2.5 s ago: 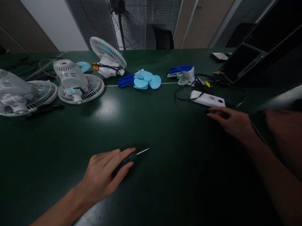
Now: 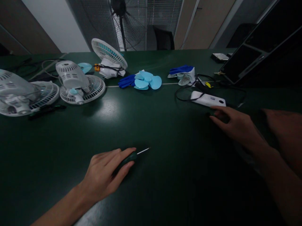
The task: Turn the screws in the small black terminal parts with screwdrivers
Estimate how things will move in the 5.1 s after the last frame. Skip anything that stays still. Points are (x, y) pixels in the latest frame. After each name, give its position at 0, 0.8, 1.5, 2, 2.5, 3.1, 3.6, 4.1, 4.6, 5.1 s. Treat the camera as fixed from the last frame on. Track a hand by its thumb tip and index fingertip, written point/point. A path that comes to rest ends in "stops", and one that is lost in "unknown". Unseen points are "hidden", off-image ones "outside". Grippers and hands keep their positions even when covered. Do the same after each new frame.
green-handled screwdriver: (133, 156) (135, 165) (136, 165) (136, 164) stops
small black terminal housing: (211, 114) (156, 161) (156, 163) (155, 163) (206, 113) stops
small green terminal insert: (211, 113) (158, 159) (156, 161) (170, 164) (183, 166) (175, 159) (160, 188) hidden hidden hidden
left hand: (129, 163)/(134, 150) (130, 168)/(139, 159) (133, 169)/(141, 160) (130, 168)/(138, 156) stops
right hand: (211, 117)/(211, 107) (162, 165)/(153, 155) (160, 168)/(151, 157) (161, 172)/(149, 153) (193, 172)/(182, 152) (176, 164)/(174, 161) (165, 199)/(145, 165) (196, 126)/(197, 108) (202, 125)/(205, 118) (205, 121)/(205, 120)

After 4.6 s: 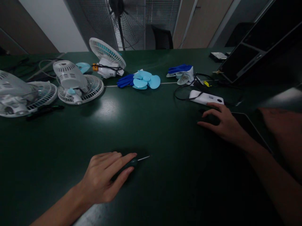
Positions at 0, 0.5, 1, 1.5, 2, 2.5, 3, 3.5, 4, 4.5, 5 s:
small black terminal housing: (204, 112) (204, 112) (204, 112) (205, 112) (205, 112) (205, 111) (205, 111) (204, 111) (156, 156) stops
right hand: (200, 123)/(203, 117) (204, 120)/(204, 119) (212, 112)/(214, 110) (205, 109)/(207, 106) (205, 110)/(207, 106) (204, 110)/(207, 107) (206, 112)/(207, 106) (206, 112)/(207, 112) (164, 163)/(160, 163) (162, 162)/(158, 157) (163, 161)/(158, 155)

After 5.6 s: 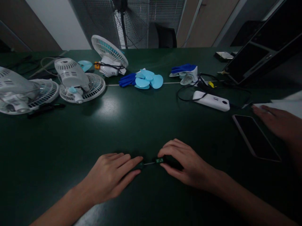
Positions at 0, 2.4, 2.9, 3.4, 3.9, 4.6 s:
green-handled screwdriver: (139, 166) (130, 154) stops
small black terminal housing: (159, 161) (157, 161) hidden hidden hidden (219, 112)
small green terminal insert: (159, 161) (135, 186) hidden hidden hidden hidden
left hand: (136, 172)/(143, 159) (128, 162)/(133, 150) stops

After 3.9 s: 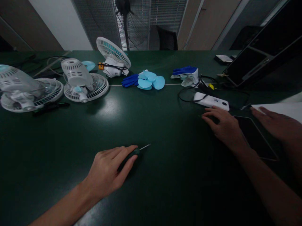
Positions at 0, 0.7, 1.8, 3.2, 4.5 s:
right hand: (205, 118)/(203, 116) (221, 114)/(220, 108) (225, 115)/(227, 117) (219, 114)/(220, 110) (200, 122)/(196, 117)

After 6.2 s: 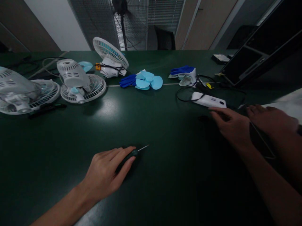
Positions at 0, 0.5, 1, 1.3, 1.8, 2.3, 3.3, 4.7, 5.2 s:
green-handled screwdriver: (134, 153) (134, 153) (133, 153) (133, 153) (133, 154) (135, 160) stops
small black terminal housing: (204, 119) (204, 119) (204, 118) (203, 118) (203, 118) (158, 156) (157, 161) (202, 117) (202, 117)
left hand: (131, 161)/(137, 149) (131, 161)/(137, 149) (132, 161)/(136, 149) (132, 161)/(136, 150) (132, 161)/(136, 150) (132, 166)/(138, 154) (134, 168)/(140, 154) stops
right hand: (213, 113)/(211, 108) (211, 114)/(211, 110) (207, 118)/(203, 115) (205, 119)/(202, 114) (205, 119)/(202, 115) (163, 160)/(154, 154) (160, 165)/(152, 160) (209, 125)/(210, 123) (212, 125)/(215, 123)

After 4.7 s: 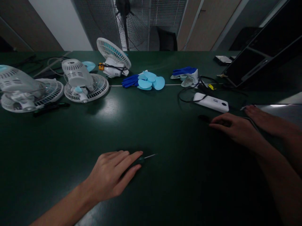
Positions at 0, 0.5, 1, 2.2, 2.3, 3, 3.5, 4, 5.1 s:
small black terminal housing: (204, 119) (204, 119) (204, 119) (204, 117) (204, 117) (204, 117) (199, 118) (161, 160) (162, 161)
right hand: (211, 126)/(212, 124) (214, 126)/(217, 125) (218, 118)/(216, 114) (204, 118)/(204, 113) (204, 118)/(204, 113) (203, 118)/(204, 113) (198, 121)/(198, 116) (163, 165)/(156, 159) (162, 165)/(155, 159)

